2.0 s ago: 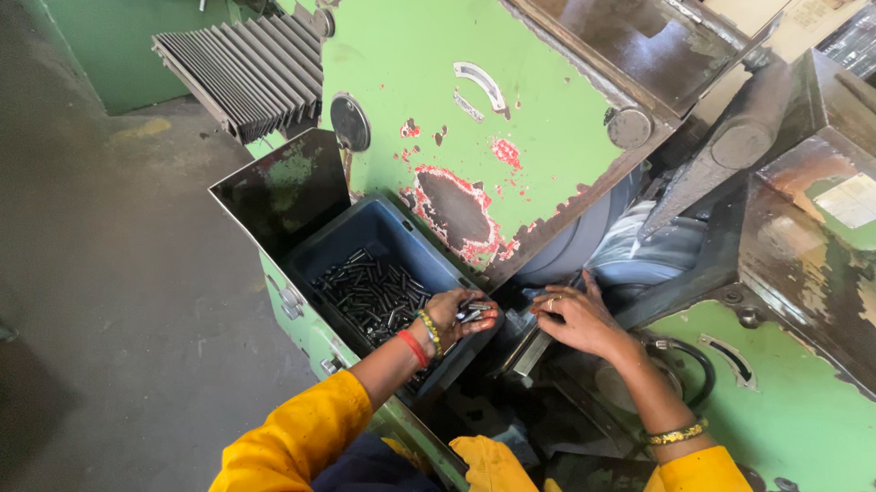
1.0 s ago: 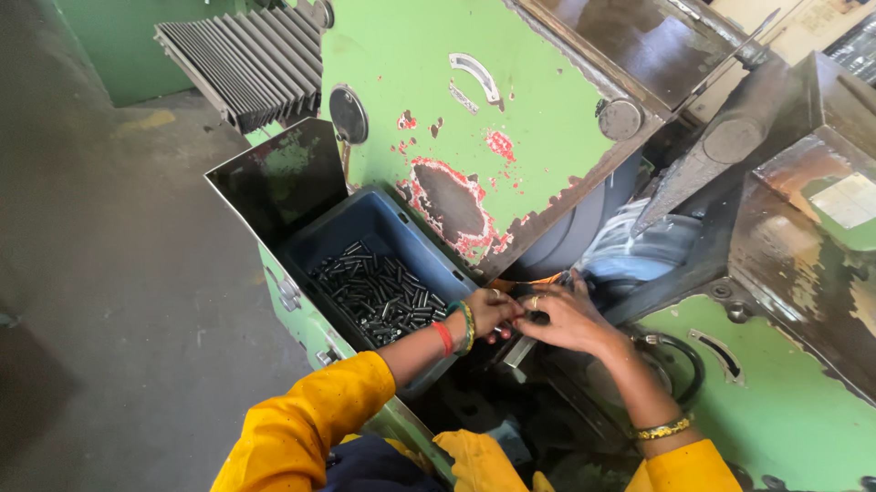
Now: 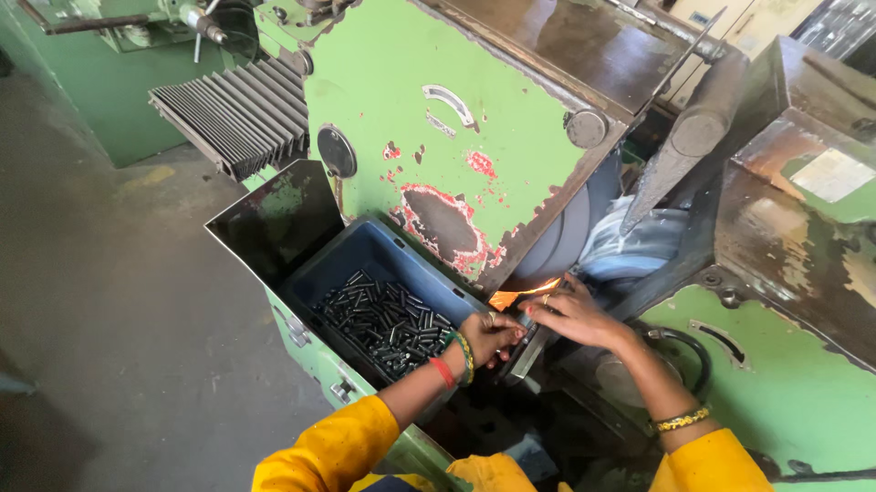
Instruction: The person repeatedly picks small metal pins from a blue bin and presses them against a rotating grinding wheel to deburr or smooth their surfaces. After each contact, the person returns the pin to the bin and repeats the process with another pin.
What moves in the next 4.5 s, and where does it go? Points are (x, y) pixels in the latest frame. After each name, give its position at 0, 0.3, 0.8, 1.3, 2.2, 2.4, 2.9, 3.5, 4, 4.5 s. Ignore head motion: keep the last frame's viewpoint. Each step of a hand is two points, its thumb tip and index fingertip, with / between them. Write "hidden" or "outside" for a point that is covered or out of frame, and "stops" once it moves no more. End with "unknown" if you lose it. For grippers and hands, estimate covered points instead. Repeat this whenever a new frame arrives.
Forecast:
handful of small metal pins: (508, 343) (469, 317) (448, 328) (503, 333) (503, 335) (501, 346) (522, 333) (501, 344) hidden hidden
left hand: (520, 334)/(523, 335) (475, 293)/(482, 303) (444, 318)/(454, 305) (521, 334)/(517, 326) (501, 331)/(508, 320) (519, 350)/(520, 339) (523, 330)/(534, 316) (515, 343)/(519, 332) (512, 319)/(534, 308) (433, 367)/(426, 321)
right hand: (530, 316)/(524, 309) (527, 331)/(526, 325) (532, 328)/(529, 324) (541, 318)/(536, 314) (535, 329)/(529, 316) (538, 326)/(532, 319) (536, 337)/(531, 314) (542, 320)/(537, 312) (532, 332)/(531, 312) (540, 321)/(536, 312)

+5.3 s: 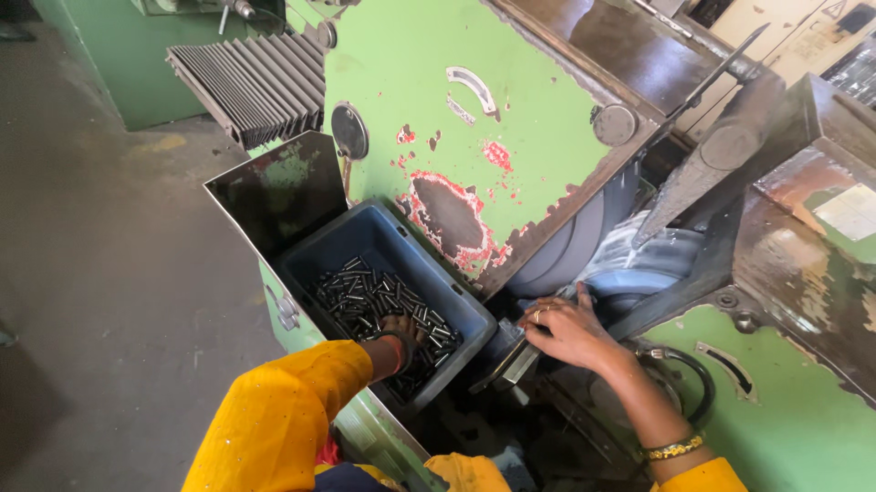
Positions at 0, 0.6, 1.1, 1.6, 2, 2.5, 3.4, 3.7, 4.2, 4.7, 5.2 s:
handful of small metal pins: hidden (425, 332) (436, 309) (466, 328) (511, 318) (436, 303) (501, 320) (506, 332) (498, 330) (505, 330) (512, 343)
left hand: (409, 346)/(422, 325) (428, 334)/(430, 328) (440, 290)/(447, 298) (476, 325)/(480, 327) (534, 330)/(522, 322) (434, 289)/(440, 288) (507, 336)/(515, 316) (521, 349)/(523, 336) (495, 342)/(505, 315) (509, 338)/(517, 325) (522, 325)/(529, 328)
right hand: (529, 333)/(526, 327) (532, 330)/(529, 325) (535, 328)/(534, 319) (541, 322)/(540, 318) (533, 331)/(534, 316) (530, 336)/(530, 325) (540, 326)/(537, 317) (541, 320)/(537, 314) (531, 340)/(529, 325) (541, 326)/(537, 317) (529, 342)/(532, 323)

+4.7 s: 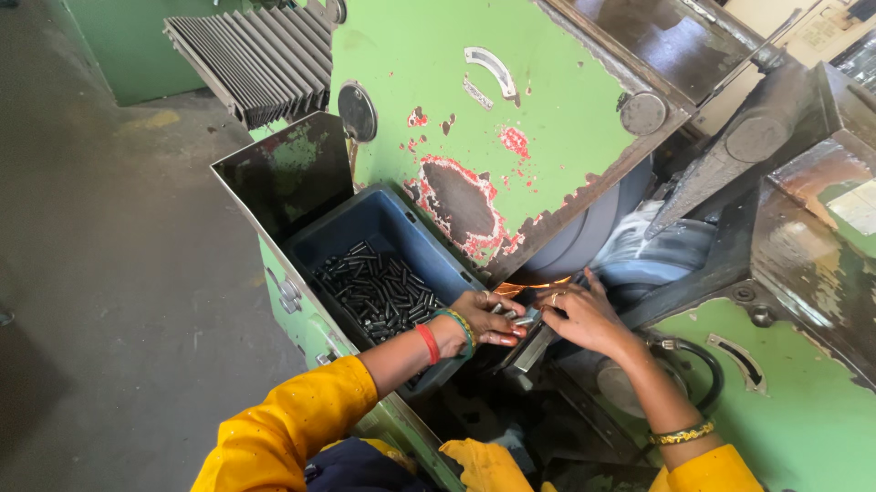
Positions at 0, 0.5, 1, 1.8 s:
handful of small metal pins: (509, 317) (514, 329) (498, 324) (455, 287)
left hand: (513, 325)/(521, 312) (526, 312)/(532, 315) (509, 323)/(514, 315) (452, 286)/(461, 267)
right hand: (545, 313)/(540, 304) (533, 329)/(536, 310) (541, 318)/(537, 308) (536, 323)/(532, 317)

